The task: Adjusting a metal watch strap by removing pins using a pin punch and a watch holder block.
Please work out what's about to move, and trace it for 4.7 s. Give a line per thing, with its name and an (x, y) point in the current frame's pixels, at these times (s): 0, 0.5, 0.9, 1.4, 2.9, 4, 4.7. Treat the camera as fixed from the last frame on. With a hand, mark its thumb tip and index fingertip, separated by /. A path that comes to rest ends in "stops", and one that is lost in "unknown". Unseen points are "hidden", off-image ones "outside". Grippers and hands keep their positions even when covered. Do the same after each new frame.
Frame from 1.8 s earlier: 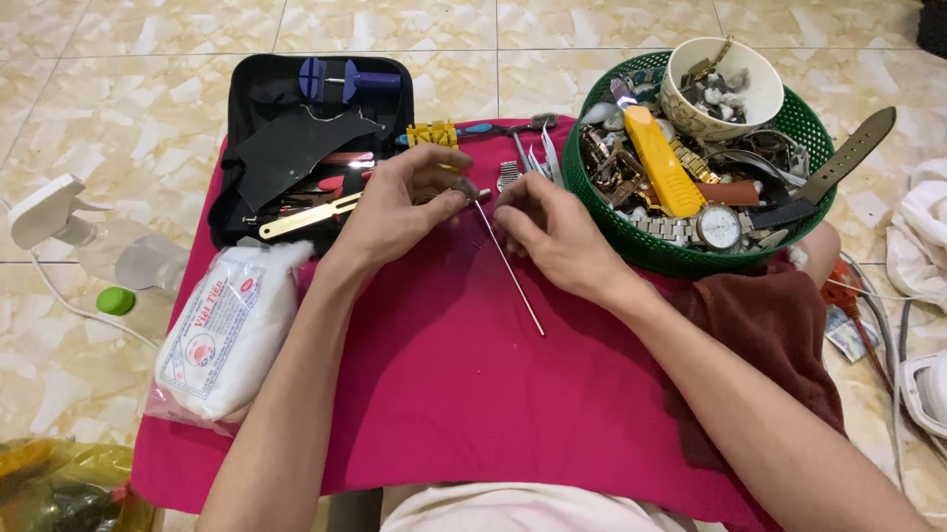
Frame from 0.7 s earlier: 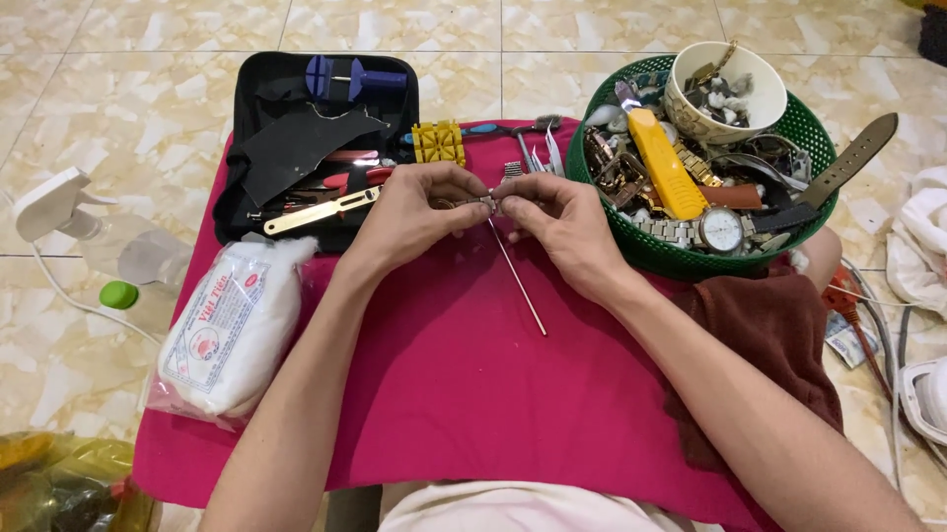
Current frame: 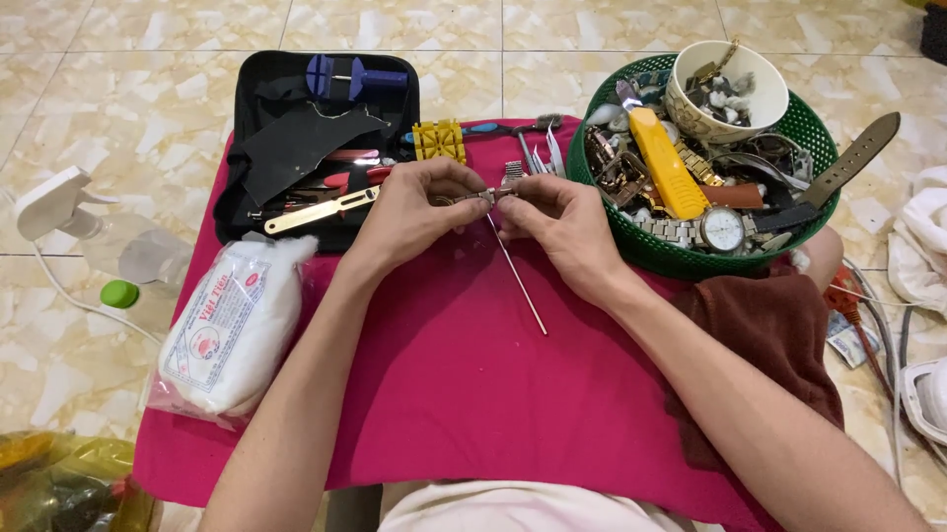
two-tone metal watch with link strap: (490, 195) (497, 207) (489, 193) (494, 194) (474, 203) (489, 217) (486, 220)
small watchmaker's hammer with thin metal handle: (513, 269) (513, 269) (513, 269) (513, 269) (513, 269) (531, 236) (531, 235)
left hand: (483, 210)/(489, 188) (490, 214)/(497, 193) (485, 202)/(492, 181) (487, 211)/(492, 192) (485, 203)/(494, 174) (501, 227)/(501, 199) (503, 228)/(496, 202)
right hand: (500, 205)/(500, 191) (512, 202)/(507, 181) (511, 203)/(503, 185) (507, 203)/(509, 186) (481, 245)/(484, 237) (529, 187)/(510, 184) (518, 197)/(505, 187)

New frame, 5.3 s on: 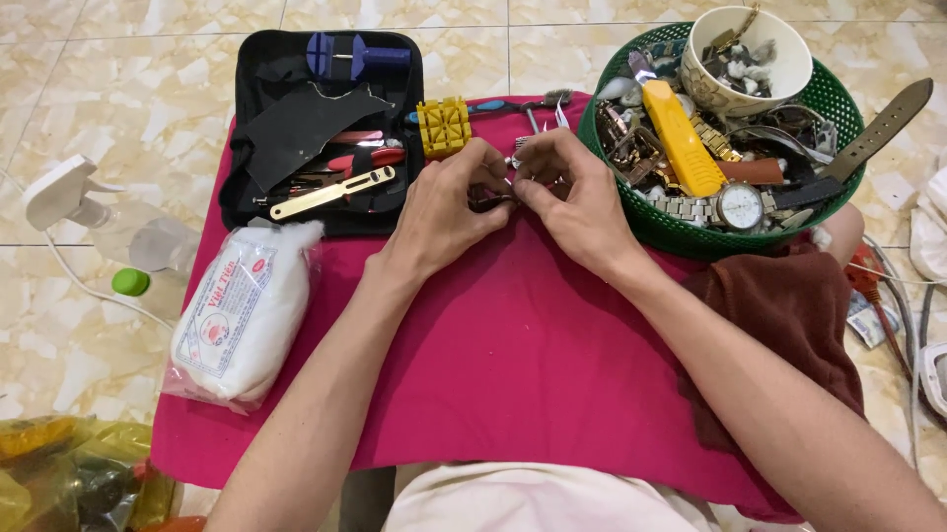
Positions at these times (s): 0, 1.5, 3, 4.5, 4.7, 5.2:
small watchmaker's hammer with thin metal handle: (530, 204) hidden (531, 203) (533, 186) (532, 188) (537, 180)
left hand: (511, 209)/(504, 176) (515, 209)/(506, 181) (506, 204)/(511, 174) (498, 190)/(490, 151) (499, 194)/(493, 151) (501, 193)/(499, 129)
right hand: (522, 184)/(517, 155) (520, 189)/(514, 171) (534, 203)/(531, 180) (540, 187)/(535, 189) (538, 192)/(538, 192) (543, 185)/(540, 186)

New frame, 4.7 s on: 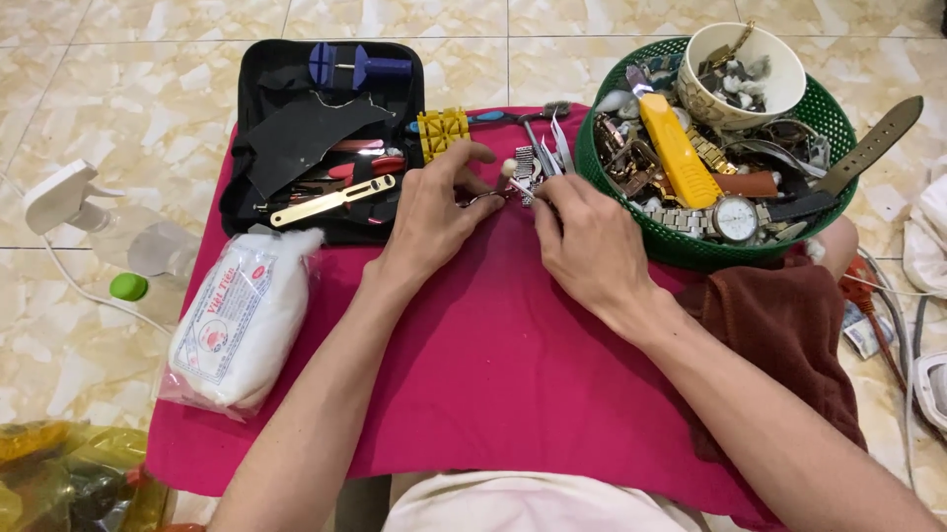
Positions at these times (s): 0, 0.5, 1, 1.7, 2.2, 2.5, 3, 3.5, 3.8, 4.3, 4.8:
two-tone metal watch with link strap: (485, 197) (486, 197) (487, 198) (487, 198) (486, 198) (486, 199) (500, 181) (480, 207) (472, 206) (497, 206) (496, 200)
small watchmaker's hammer with thin metal handle: (533, 198) (537, 191) (536, 197) (531, 200) (540, 186) (530, 199) (526, 183) (620, 257) stops
left hand: (499, 203)/(494, 161) (501, 203)/(500, 139) (498, 204)/(498, 138) (495, 202)/(494, 198) (494, 201)/(495, 197) (494, 201)/(495, 198) (496, 182)/(511, 173) (481, 160)/(496, 156) (484, 160)/(488, 153) (508, 199)/(509, 186) (494, 193)/(502, 181)
right hand: (538, 202)/(538, 203) (543, 195)/(540, 197) (540, 201)/(541, 207) (542, 202)/(537, 210) (548, 191)/(542, 196) (537, 208)/(540, 210) (551, 205)/(528, 186) (525, 217)/(516, 195) (497, 248)/(485, 209) (519, 213)/(506, 208) (537, 209)/(535, 201)

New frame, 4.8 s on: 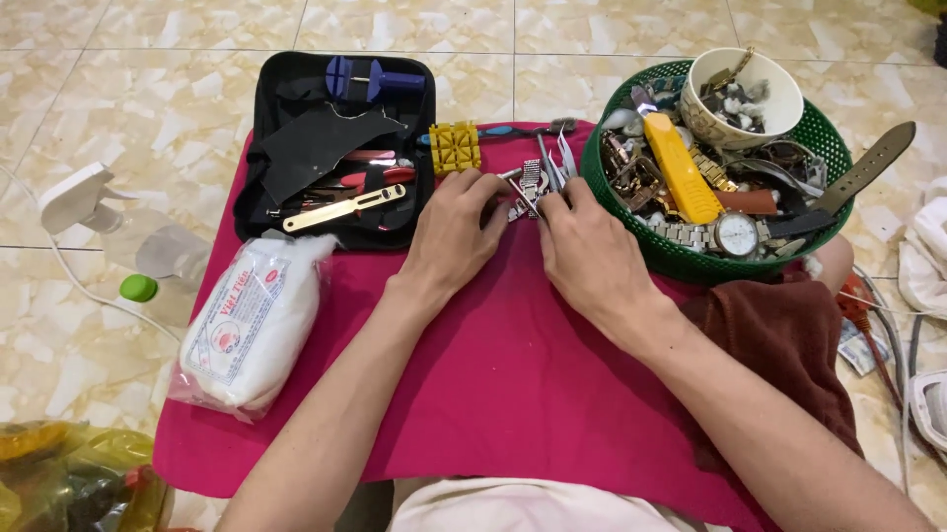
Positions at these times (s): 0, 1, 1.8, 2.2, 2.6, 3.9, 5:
two-tone metal watch with link strap: (506, 211) hidden hidden (461, 232) stops
metal tweezers: (558, 173) (566, 171) hidden hidden (491, 231) (372, 274) (365, 266)
left hand: (503, 204)/(512, 193) (518, 200)/(526, 191) (518, 200)/(525, 189) (480, 197)/(505, 185) (369, 161)/(395, 150) (325, 164)/(331, 147) (324, 165)/(329, 146)
right hand: (546, 221)/(543, 213) (566, 232)/(564, 201) (568, 219)/(572, 195) (521, 236)/(530, 215) (491, 242)/(486, 227) (397, 278)/(396, 272) (394, 273)/(392, 281)

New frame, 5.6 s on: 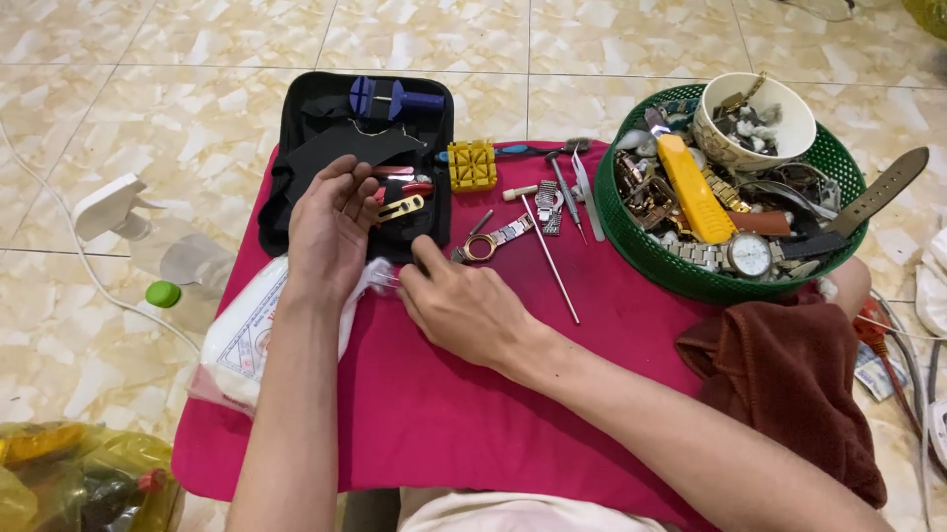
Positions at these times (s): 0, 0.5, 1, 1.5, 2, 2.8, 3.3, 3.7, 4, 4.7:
metal tweezers: (394, 282) (423, 248) (386, 273) (387, 270) (416, 242) (463, 198) (484, 184) (489, 182) (485, 186) (484, 189)
small tuft of white cotton: (377, 275) (398, 247) (376, 270) (375, 267) (373, 264) (432, 189) (460, 165) (469, 171) stops
left hand: (347, 179)/(352, 162) (346, 180)/(352, 163) (348, 179)/(353, 162) (346, 179)/(353, 163) (345, 178)/(350, 161) (451, 194)/(443, 165) (461, 167)/(472, 181) (464, 183)/(480, 180) (474, 185)/(479, 178) (473, 186)/(475, 175)
right hand: (406, 286)/(422, 288) (433, 255)/(444, 262) (401, 276)/(403, 278) (401, 269)/(413, 276) (403, 268)/(399, 269) (472, 205)/(482, 208) (501, 193)/(502, 202) (504, 189)/(505, 200) (501, 193)/(498, 203) (500, 194)/(495, 203)

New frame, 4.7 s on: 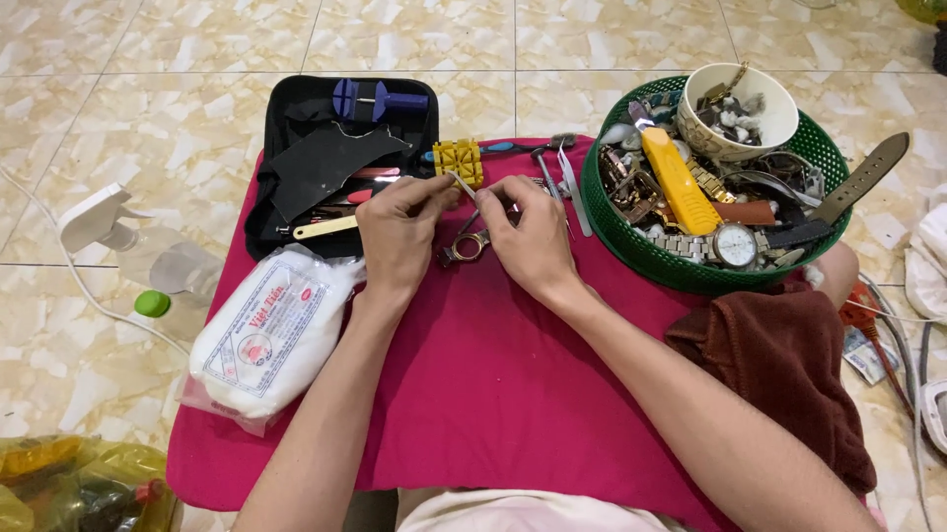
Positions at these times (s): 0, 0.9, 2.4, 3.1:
small tuft of white cotton: (450, 176) (449, 175) (431, 177) (432, 176)
left hand: (455, 186)/(456, 175) (453, 177)/(451, 176) (441, 183)/(410, 153) (443, 180)/(410, 171)

